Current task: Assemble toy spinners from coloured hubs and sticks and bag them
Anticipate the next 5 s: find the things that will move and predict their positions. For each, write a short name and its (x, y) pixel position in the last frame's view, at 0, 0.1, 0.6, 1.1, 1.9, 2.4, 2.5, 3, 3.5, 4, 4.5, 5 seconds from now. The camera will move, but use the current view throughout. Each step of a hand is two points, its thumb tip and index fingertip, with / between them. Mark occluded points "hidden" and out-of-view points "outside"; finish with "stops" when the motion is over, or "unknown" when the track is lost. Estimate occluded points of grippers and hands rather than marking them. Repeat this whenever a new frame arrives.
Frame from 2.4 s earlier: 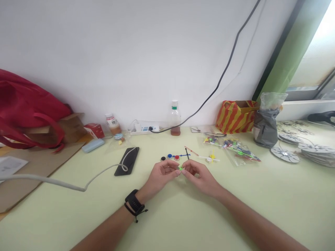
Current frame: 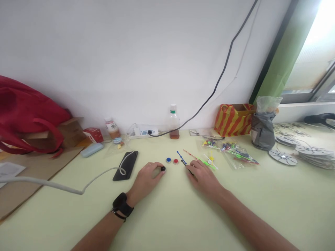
black hub: (163, 169) (164, 172) (170, 176) (175, 176) (175, 178) (173, 180) (173, 180) (173, 179) (172, 178) (174, 176) stops
black arrow stick: (185, 165) (184, 168) (186, 170) (176, 177) (175, 179) (171, 181) (171, 182) (172, 180) (173, 179) (176, 178) stops
left hand: (163, 171)/(164, 168) (165, 174)/(165, 171) (173, 181)/(173, 175) (177, 182)/(178, 173) (178, 182)/(179, 176) (178, 184)/(178, 180) (177, 184)/(178, 181) (177, 182)/(177, 178) (175, 182)/(174, 180) (175, 181)/(175, 174) stops
right hand: (190, 173)/(187, 172) (190, 174)/(188, 175) (190, 172)/(188, 172) (179, 179)/(176, 180) (178, 181)/(179, 178) (176, 182)/(179, 179) (177, 180)/(179, 179) (178, 178)/(180, 181) (178, 178)/(180, 182) (184, 172)/(179, 166) (183, 171)/(194, 192) (177, 178)/(180, 181)

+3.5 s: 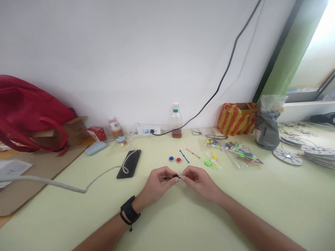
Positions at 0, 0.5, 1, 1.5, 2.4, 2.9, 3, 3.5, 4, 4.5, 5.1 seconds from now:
black hub: (175, 176) (178, 174) (178, 174) (179, 175) (178, 174) (184, 170) (192, 162) (198, 172) hidden hidden (206, 160)
black arrow stick: (177, 177) (180, 176) (180, 175) (179, 175) (179, 174) (183, 169) (191, 160) (195, 169) (202, 157) (203, 158) (205, 159)
blue hub: (171, 158) (171, 158) (171, 158) (171, 158) (171, 158) (171, 158) (171, 158) (172, 158) (172, 167) (170, 172) (169, 167)
blue arrow stick: (184, 156) (184, 156) (184, 156) (184, 156) (184, 156) (184, 156) (184, 156) (184, 156) (184, 156) (187, 158) (193, 166)
left hand: (179, 180)/(178, 178) (178, 179)/(178, 172) (178, 178)/(178, 172) (179, 179)/(179, 174) (178, 177)/(178, 173) (178, 177)/(179, 171) (175, 175)/(176, 166) (172, 175)/(174, 159) (172, 173)/(177, 165) (172, 174)/(173, 172) (174, 172)/(172, 167)
right hand: (181, 177)/(184, 180) (188, 170)/(183, 164) (187, 169)/(198, 190) (181, 176)/(183, 180) (182, 175)/(181, 173) (186, 171)/(185, 173) (194, 164)/(192, 165) (202, 172)/(202, 177) (209, 161)/(205, 164) (191, 171)/(191, 171) (197, 169)/(198, 173)

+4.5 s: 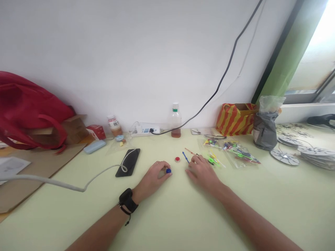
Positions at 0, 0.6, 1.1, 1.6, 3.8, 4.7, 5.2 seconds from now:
blue hub: (169, 171) (168, 166) (174, 170) (176, 174) (173, 180) stops
blue arrow stick: (186, 158) (192, 165) (186, 165) (176, 175) (172, 183) stops
left hand: (171, 173)/(172, 171) (173, 171)/(171, 166) (177, 176)/(177, 169) (180, 177)/(181, 173) unknown
right hand: (189, 170)/(189, 170) (195, 168)/(197, 172) (185, 168)/(181, 169) (179, 176)/(176, 168) (181, 177)/(179, 179) stops

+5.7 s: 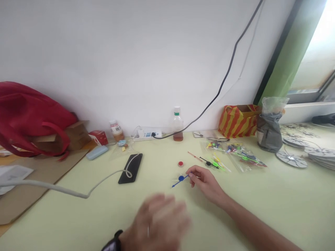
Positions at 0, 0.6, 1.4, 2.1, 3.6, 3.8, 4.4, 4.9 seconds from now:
blue hub: (181, 178) (182, 181) (181, 180) (199, 163) (214, 168) stops
blue arrow stick: (180, 181) (183, 182) (183, 181) (198, 161) (216, 169) stops
red hub: (181, 163) (181, 163) (181, 163) (181, 163) (181, 163) (181, 163) (171, 181) (171, 173)
red arrow stick: (195, 157) (195, 157) (195, 157) (195, 157) (191, 164) (191, 163) (184, 176) (185, 170)
right hand: (188, 174)/(187, 177) (190, 174)/(186, 166) (184, 181)/(184, 180) (200, 168)/(198, 170) (195, 174)/(192, 169) (194, 175)/(192, 171) (190, 177)/(188, 179) (191, 170)/(186, 171)

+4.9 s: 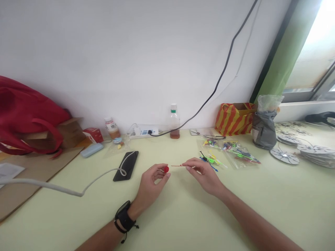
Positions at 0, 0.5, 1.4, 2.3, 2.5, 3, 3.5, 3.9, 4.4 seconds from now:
red hub: (166, 169) (176, 183) (174, 179) (178, 183) (180, 184) (184, 184) (178, 180) stops
red arrow stick: (180, 166) (176, 186) (174, 181) (178, 185) (181, 185) (186, 189) (180, 181) (179, 179) (179, 179)
left hand: (171, 175)/(169, 168) (180, 188)/(181, 182) (175, 183)/(173, 182) (179, 191)/(178, 186) (180, 194)/(180, 186) (183, 198)/(187, 184) (177, 184)/(178, 180) stops
right hand: (186, 167)/(181, 168) (181, 178)/(176, 172) (181, 174)/(180, 175) (182, 172)/(181, 173) (182, 171)/(182, 172) (183, 170)/(182, 171) (188, 173)/(183, 159) (190, 165)/(196, 188) (180, 178)/(180, 178)

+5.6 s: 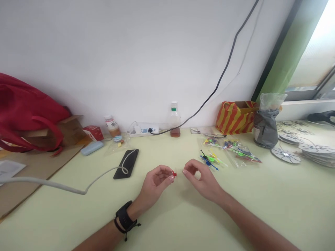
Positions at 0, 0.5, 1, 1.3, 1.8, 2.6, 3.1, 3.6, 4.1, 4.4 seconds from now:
green spinner: (212, 159) (204, 162) (188, 172) (192, 179) (177, 186) (179, 181) stops
black hub: (205, 158) (193, 166) (183, 174) (177, 178) (170, 199) (173, 184) stops
black arrow stick: (205, 157) (200, 160) (181, 173) (176, 178) (167, 200) (172, 184) stops
blue hub: (208, 162) (198, 160) (184, 177) (179, 180) (185, 188) (188, 188) stops
blue arrow stick: (209, 163) (198, 170) (187, 177) (181, 180) (186, 186) (190, 187) stops
red hub: (174, 174) (162, 160) (160, 162) (159, 164) (170, 174) (176, 172) stops
red arrow stick: (176, 174) (166, 160) (162, 162) (164, 163) (173, 171) (177, 172) stops
yellow spinner: (213, 155) (203, 162) (193, 169) (183, 175) (170, 181) (172, 178) stops
white spinner: (218, 160) (202, 163) (188, 167) (185, 171) (180, 179) (183, 177) stops
clear plastic bag: hidden hidden hidden hidden hidden (212, 128) (178, 147) (172, 135) (174, 138) (175, 135)
left hand: (174, 176)/(172, 174) (160, 162)/(161, 157) (159, 159)/(160, 160) (167, 163)/(166, 161) (179, 193)/(181, 168) (187, 150)/(187, 134) (170, 138)/(169, 138) (157, 132)/(156, 130) (165, 137)/(165, 134) (163, 136)/(165, 133)
right hand: (186, 170)/(188, 172) (201, 163)/(198, 159) (189, 177)/(186, 162) (185, 182)/(178, 174) (194, 153)/(193, 150) (211, 117)/(212, 115) (184, 132)/(184, 128) (183, 139)/(184, 130) (183, 129)/(181, 135) (182, 132)/(184, 136)

